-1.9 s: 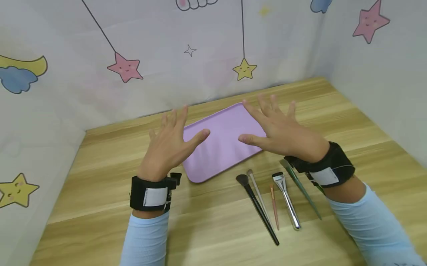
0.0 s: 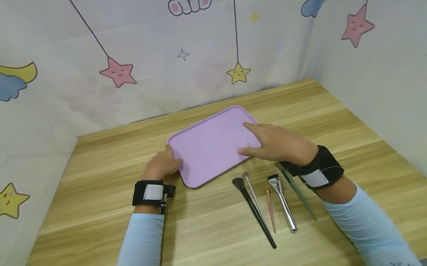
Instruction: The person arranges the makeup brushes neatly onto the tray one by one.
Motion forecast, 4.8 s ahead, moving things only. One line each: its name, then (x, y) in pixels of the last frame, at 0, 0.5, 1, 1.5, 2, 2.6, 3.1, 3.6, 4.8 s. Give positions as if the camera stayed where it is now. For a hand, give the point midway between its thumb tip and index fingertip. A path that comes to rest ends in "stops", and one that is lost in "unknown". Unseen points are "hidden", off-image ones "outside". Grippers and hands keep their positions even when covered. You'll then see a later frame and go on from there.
purple plastic tray: (215, 146) (217, 144) (220, 144) (222, 141) stops
green-handled makeup brush: (296, 189) (296, 189) (296, 189) (296, 189) (296, 189) (296, 189) (296, 189) (295, 188) (283, 161)
left hand: (170, 152) (171, 149) (171, 147) (172, 143) stops
right hand: (238, 137) (240, 141) (244, 145) (250, 154) (253, 160) (272, 168) (279, 175) (281, 180) (272, 162)

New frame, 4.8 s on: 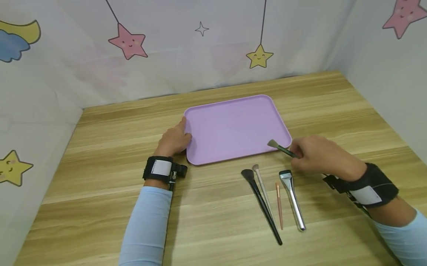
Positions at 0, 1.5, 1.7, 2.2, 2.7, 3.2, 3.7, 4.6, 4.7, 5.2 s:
green-handled makeup brush: (298, 158) (284, 133) (283, 129) (279, 127) (280, 126) (278, 124) (278, 126) (274, 126) stops
right hand: (289, 159) (278, 135) (276, 131) (272, 128) (273, 126) (272, 125) (272, 126) (270, 130) stops

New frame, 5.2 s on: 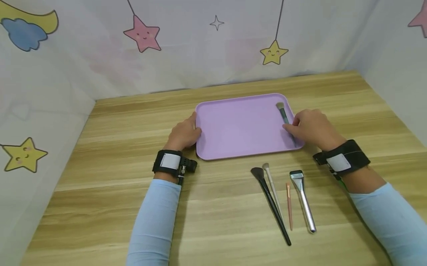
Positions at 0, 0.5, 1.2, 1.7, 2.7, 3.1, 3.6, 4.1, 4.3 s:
right hand: (285, 130) (285, 134) (284, 138) (280, 143) (283, 152) (283, 157) (287, 161) (291, 170) (292, 174)

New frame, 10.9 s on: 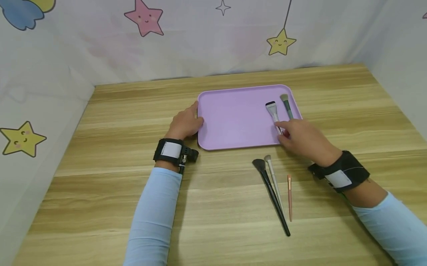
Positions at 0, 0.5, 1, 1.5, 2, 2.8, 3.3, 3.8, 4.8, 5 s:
right hand: (271, 131) (269, 132) (273, 132) (276, 139) (276, 146) (279, 155) (277, 158) (277, 162) (286, 171) (290, 174)

